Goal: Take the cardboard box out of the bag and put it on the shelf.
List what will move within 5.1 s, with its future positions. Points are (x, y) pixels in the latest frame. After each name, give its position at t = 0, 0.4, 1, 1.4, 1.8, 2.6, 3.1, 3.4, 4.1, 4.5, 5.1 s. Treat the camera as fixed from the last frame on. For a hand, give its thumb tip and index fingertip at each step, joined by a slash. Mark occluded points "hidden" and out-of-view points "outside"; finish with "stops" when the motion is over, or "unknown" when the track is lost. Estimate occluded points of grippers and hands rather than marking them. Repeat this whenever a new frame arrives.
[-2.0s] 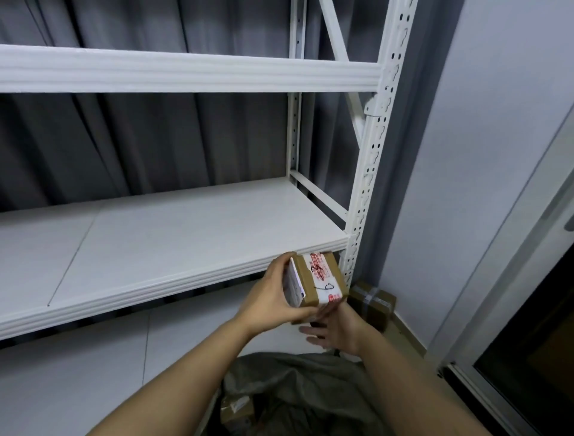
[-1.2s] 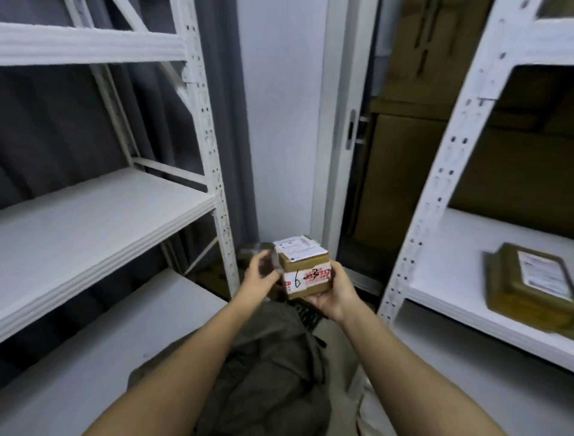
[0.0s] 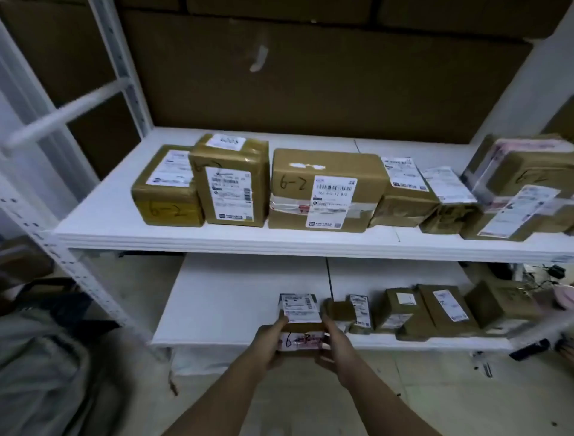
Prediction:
small cardboard box with red-and-white tape: (300, 324) (307, 339) (308, 330) (308, 323) (309, 319) (298, 317) hidden hidden hidden hidden hidden
gray-green woven bag: (40, 378) (40, 378) (40, 378) (40, 378) (40, 378) (40, 378) (40, 378) (40, 378) outside outside outside
left hand: (288, 316)/(294, 330) (298, 334)/(299, 339) (300, 333)/(299, 333) (300, 326)/(297, 322) (301, 322)/(299, 321) (220, 344)/(221, 348) outside outside outside/(8, 416) outside outside
right hand: (318, 315)/(307, 325) (319, 334)/(313, 342) (316, 341)/(314, 338) (317, 337)/(315, 333) (317, 336)/(317, 330) (243, 342)/(244, 349) (45, 406)/(57, 407) outside (50, 403)/(84, 387) (52, 411)/(94, 392) outside/(28, 417)

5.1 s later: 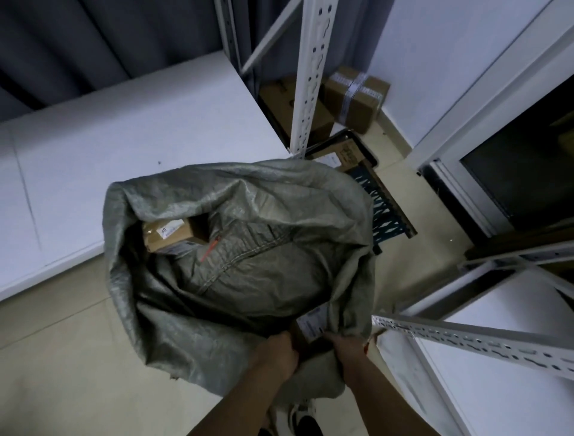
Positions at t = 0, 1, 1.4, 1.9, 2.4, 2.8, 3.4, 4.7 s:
cardboard box marked 6-1 with red print: (312, 325) (309, 314) (318, 309) (323, 308) (310, 299) (237, 273) (258, 286) hidden
gray-green woven bag: (242, 274) (233, 270) (242, 268) (247, 267) (243, 270) (251, 269) (239, 284) (273, 304)
left hand: (294, 341)/(290, 344) (300, 327)/(294, 311) (318, 321)/(306, 299) (335, 330)/(311, 287) (322, 318)/(291, 281) (256, 292)/(202, 272) (240, 268)/(207, 246) unknown
right hand: (321, 327)/(332, 333) (335, 328)/(323, 334) (361, 335)/(348, 329) (369, 344)/(351, 336) (373, 333)/(351, 327) (356, 304)/(341, 299) (331, 288)/(334, 296) unknown

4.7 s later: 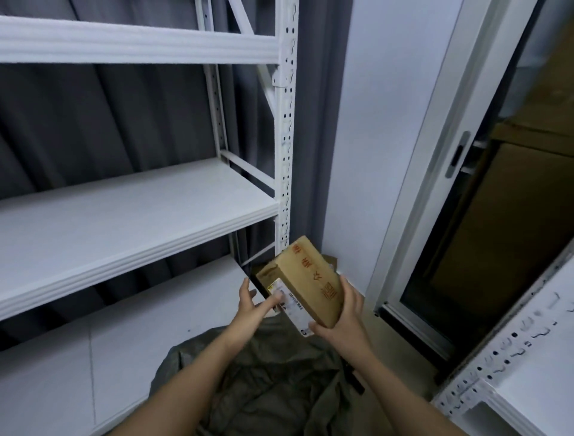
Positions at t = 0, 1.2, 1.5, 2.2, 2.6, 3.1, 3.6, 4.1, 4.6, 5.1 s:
cardboard box marked 6-1 with red print: (303, 286) (305, 281) (326, 287) (489, 222) outside outside outside outside outside outside
left hand: (281, 291)/(251, 274) (308, 311)/(328, 254) (347, 328)/(361, 260) (536, 293)/(539, 205) unknown
right hand: (303, 322)/(337, 272) (335, 240)/(328, 246) (374, 259)/(355, 265) outside unknown

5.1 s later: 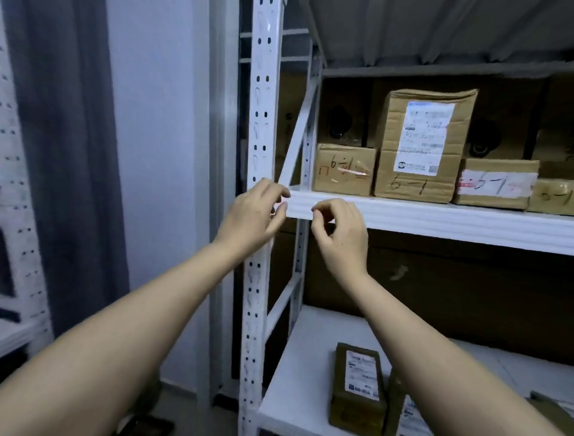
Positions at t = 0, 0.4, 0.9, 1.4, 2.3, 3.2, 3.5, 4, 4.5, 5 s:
cardboard box marked 6-2: outside outside outside outside outside outside outside outside outside (14, 393)
left hand: (285, 203)/(284, 197) (120, 351)/(124, 333) outside outside outside outside outside outside outside outside
right hand: (318, 212)/(315, 213) (158, 325)/(158, 326) outside outside outside outside outside outside outside/(26, 374) (53, 346)/(53, 364)

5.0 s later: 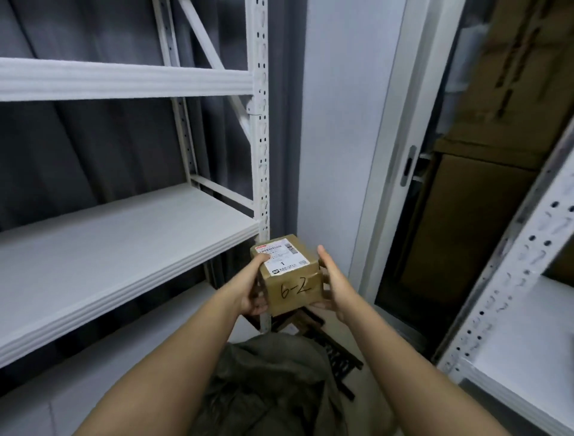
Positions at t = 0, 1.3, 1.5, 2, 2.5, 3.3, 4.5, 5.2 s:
cardboard box marked 6-2: (288, 273) (544, 395) (539, 389) (529, 372) (535, 363) (553, 368) stops
gray-green woven bag: (274, 388) (274, 388) (274, 388) (274, 388) (274, 388) (274, 388) (274, 388) (268, 360)
left hand: (273, 255)/(277, 275) (569, 391)/(533, 396) (557, 380)/(532, 388) (535, 362)/(519, 367) (541, 354)/(520, 357) (370, 388)/(369, 388) (277, 385)/(281, 364) (277, 326)/(285, 309)
right hand: (317, 246)/(308, 260) outside outside outside outside (416, 391)/(413, 389) (293, 397)/(300, 364) (310, 338)/(311, 322)

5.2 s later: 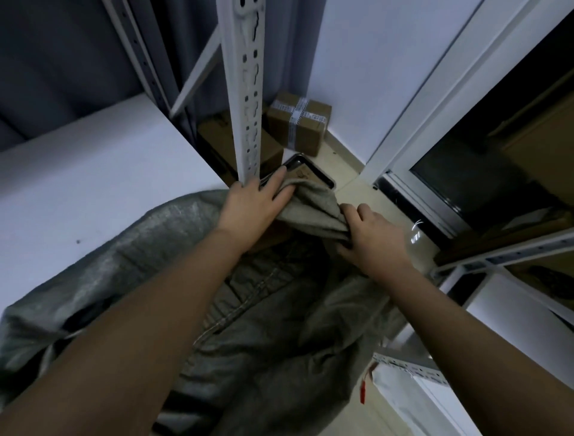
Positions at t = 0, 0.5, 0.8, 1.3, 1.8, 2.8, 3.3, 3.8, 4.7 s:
small flat cardboard box marked 6-3: (272, 237) (272, 237) (272, 237) (277, 233) (269, 250) (250, 293) (250, 420) hidden hidden
gray-green woven bag: (238, 310) (231, 308) (223, 306) (249, 286) (243, 272) (209, 304) (208, 373) stops
left hand: (268, 209)/(291, 176) (242, 202)/(280, 158) (271, 273)/(288, 258) (267, 258)/(267, 222) (271, 249)/(278, 235) (259, 330)/(237, 295) (242, 357)/(227, 350) (276, 374)/outside unknown
right hand: (335, 241)/(342, 210) (335, 206)/(334, 176) (347, 212)/(337, 180) (337, 207)/(336, 185) (317, 199)/(320, 185) (308, 260)/(334, 232) (310, 319)/(303, 309) unknown

